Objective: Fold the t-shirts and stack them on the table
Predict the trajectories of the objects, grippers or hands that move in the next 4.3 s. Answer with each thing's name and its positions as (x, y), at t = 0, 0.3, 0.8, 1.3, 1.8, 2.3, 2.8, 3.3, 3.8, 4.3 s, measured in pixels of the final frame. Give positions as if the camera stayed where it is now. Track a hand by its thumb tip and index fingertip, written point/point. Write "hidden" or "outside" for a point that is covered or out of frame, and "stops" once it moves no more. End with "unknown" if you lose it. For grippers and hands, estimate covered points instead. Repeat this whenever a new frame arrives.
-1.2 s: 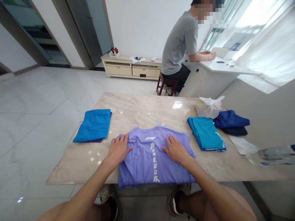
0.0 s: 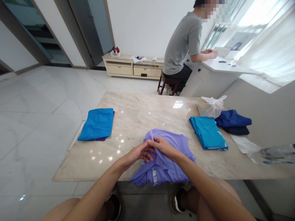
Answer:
lavender printed t-shirt: (165, 161) (163, 161) (164, 174) (172, 159) (157, 160) (153, 152) (146, 157) (151, 154) (154, 158) (152, 152)
left hand: (150, 139)/(155, 151) (147, 135)/(148, 138) (160, 142)/(167, 157) (162, 159)/(161, 154) (146, 145)/(138, 149) (123, 130)/(122, 134) (112, 128)/(114, 128) (110, 126)/(111, 131) (115, 132)/(114, 134) (106, 128)/(106, 129)
right hand: (147, 140)/(150, 147) (153, 136)/(152, 143) (169, 146)/(165, 152) (191, 126)/(186, 129) (181, 124)/(184, 132) (186, 120)/(184, 125) (176, 122)/(177, 129) (181, 123)/(181, 128) (179, 136)/(185, 140) (180, 123)/(180, 127)

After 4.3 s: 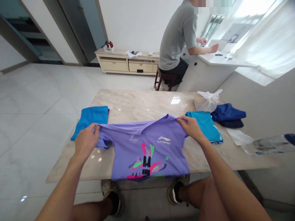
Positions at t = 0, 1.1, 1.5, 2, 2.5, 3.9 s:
lavender printed t-shirt: (147, 149) (152, 146) (150, 151) (151, 147) (149, 151) (151, 142)
left hand: (100, 128)/(100, 128) (102, 127)/(102, 127) (107, 132)/(108, 133) (111, 136)/(111, 129) (136, 153)/(137, 142) (141, 121)/(139, 113)
right hand: (175, 119)/(175, 123) (183, 118)/(183, 118) (178, 125)/(178, 126) (176, 124)/(176, 119) (163, 142)/(163, 132) (160, 115)/(160, 110)

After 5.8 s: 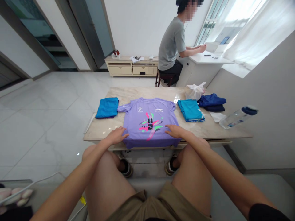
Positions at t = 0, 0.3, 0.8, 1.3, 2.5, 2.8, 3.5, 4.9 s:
left hand: (129, 135)/(127, 131) (121, 117)/(122, 115) (122, 107)/(120, 108) unknown

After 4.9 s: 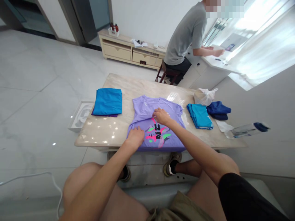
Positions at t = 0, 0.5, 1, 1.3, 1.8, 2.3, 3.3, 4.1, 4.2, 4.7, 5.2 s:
lavender printed t-shirt: (158, 124) (158, 123) (159, 124) (160, 125) (159, 127) (151, 123) (160, 124) (158, 127) stops
left hand: (142, 138)/(143, 135) (138, 134)/(139, 127) (138, 133)/(138, 129) (139, 133)/(139, 129) (137, 130)/(137, 122) (132, 127)/(131, 123) (120, 118)/(118, 121) (118, 116)/(116, 113) (117, 117)/(116, 114) (131, 118)/(131, 112) (145, 119)/(143, 112)
right hand: (153, 116)/(152, 118) (147, 111)/(148, 107) (138, 103)/(142, 103) (147, 104)/(151, 103) (145, 100)/(147, 101) (140, 90)/(139, 90) (172, 132)/(171, 124) (172, 131)/(170, 124) (172, 131)/(170, 124) (171, 132)/(169, 124) (173, 119)/(171, 114)

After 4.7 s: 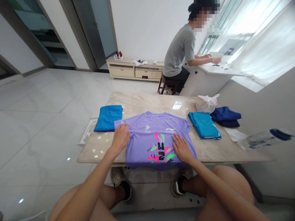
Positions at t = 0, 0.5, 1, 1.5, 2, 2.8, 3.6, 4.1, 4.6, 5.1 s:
left hand: (129, 132)/(129, 126) (144, 132)/(142, 125) (143, 131)/(140, 123) (136, 136)/(131, 127) (147, 146)/(145, 135) (145, 141)/(141, 131) (145, 141)/(141, 131) (144, 142)/(141, 132) (144, 141)/(141, 132) (147, 133)/(146, 125)
right hand: (173, 144)/(171, 136) (174, 129)/(173, 124) (172, 128)/(171, 122) (178, 135)/(176, 130) (185, 122)/(187, 124) (187, 124)/(188, 122) (191, 132)/(194, 134) (194, 121)/(195, 120) (183, 124)/(178, 123) (170, 128)/(170, 122)

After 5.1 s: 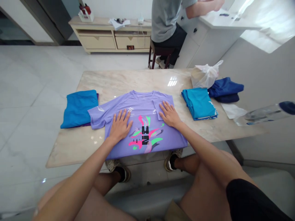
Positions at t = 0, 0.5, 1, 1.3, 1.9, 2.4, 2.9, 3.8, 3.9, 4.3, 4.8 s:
left hand: (132, 122)/(130, 112) (135, 102)/(133, 95) (135, 97)/(133, 90) (135, 98)/(133, 90) (137, 115)/(136, 107) (138, 132)/(137, 123) (139, 121)/(138, 119) (127, 120)/(126, 115) (119, 118)/(118, 114) (114, 112)/(109, 106) (124, 108)/(118, 102)
right hand: (160, 113)/(159, 105) (159, 95)/(159, 89) (158, 91)/(158, 84) (158, 91)/(158, 85) (155, 107)/(156, 99) (162, 121)/(159, 114) (176, 116)/(173, 117) (154, 110)/(154, 102) (154, 111)/(154, 103) (162, 108)/(163, 102) (166, 107)/(165, 103)

